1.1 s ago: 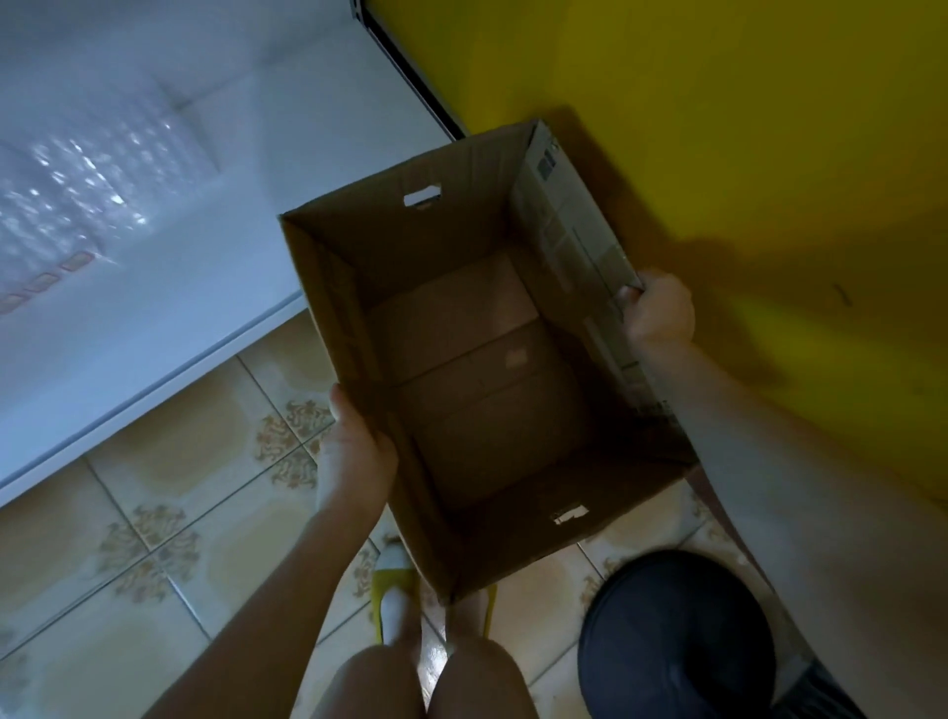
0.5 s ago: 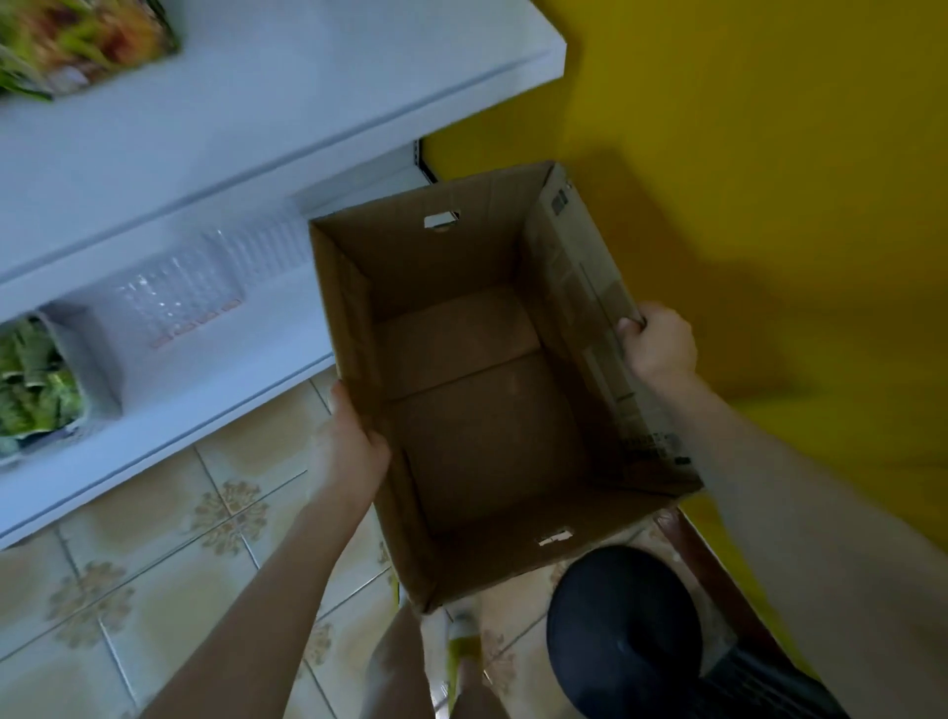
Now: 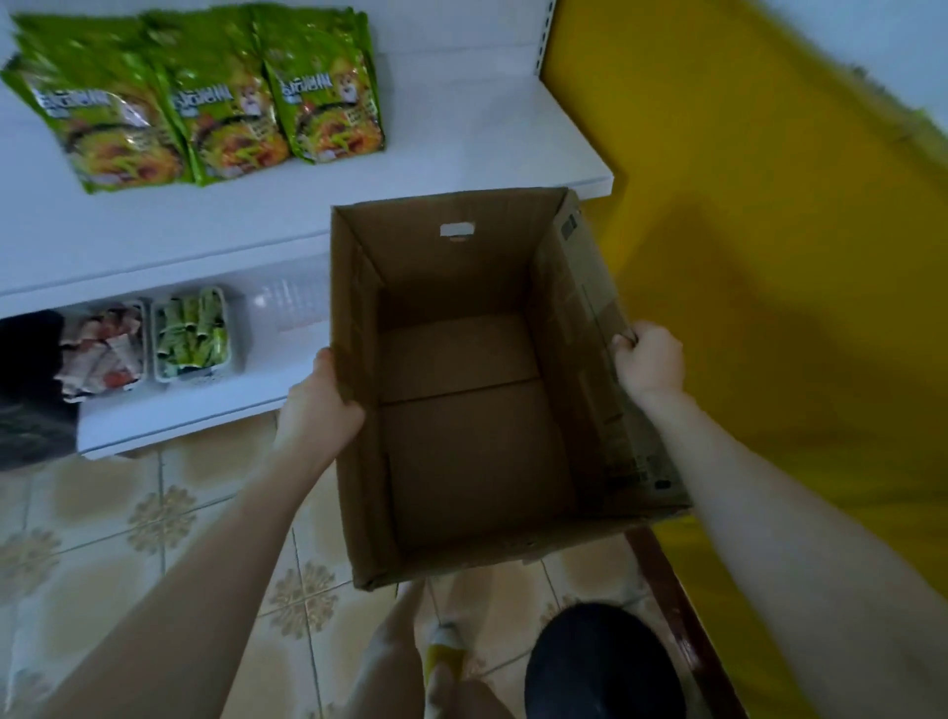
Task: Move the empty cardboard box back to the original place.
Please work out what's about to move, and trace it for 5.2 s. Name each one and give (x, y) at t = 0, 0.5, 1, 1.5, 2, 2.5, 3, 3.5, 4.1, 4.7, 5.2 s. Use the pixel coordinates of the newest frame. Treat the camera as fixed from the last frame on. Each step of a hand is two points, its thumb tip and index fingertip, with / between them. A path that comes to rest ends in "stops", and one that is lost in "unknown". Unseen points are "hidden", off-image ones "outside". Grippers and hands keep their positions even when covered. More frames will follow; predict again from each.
empty brown cardboard box: (486, 388) (290, 451) outside outside hidden hidden hidden outside outside outside outside
left hand: (346, 403)/(340, 353) (50, 520)/(10, 424) outside unknown
right hand: (621, 333)/(621, 343) (472, 327)/(474, 358) (95, 401)/(88, 466) outside outside outside outside outside outside outside outside

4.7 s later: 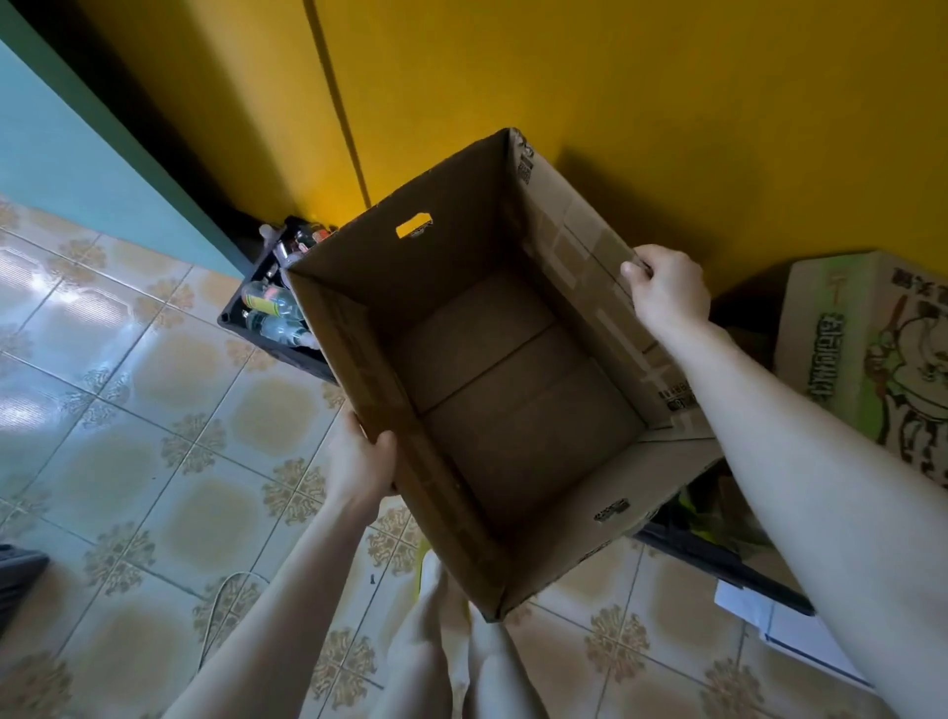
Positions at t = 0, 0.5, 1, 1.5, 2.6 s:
empty brown cardboard box: (496, 371) (492, 362) (526, 364) (532, 370) (526, 364)
left hand: (382, 427)/(379, 409) (404, 437)/(400, 423) (465, 444)/(454, 428) (483, 436)/(485, 432) (488, 425)/(487, 426)
right hand: (627, 259)/(628, 257) (601, 252)/(604, 248) (596, 254)/(592, 243) (591, 278)/(585, 265) (643, 328)/(657, 312)

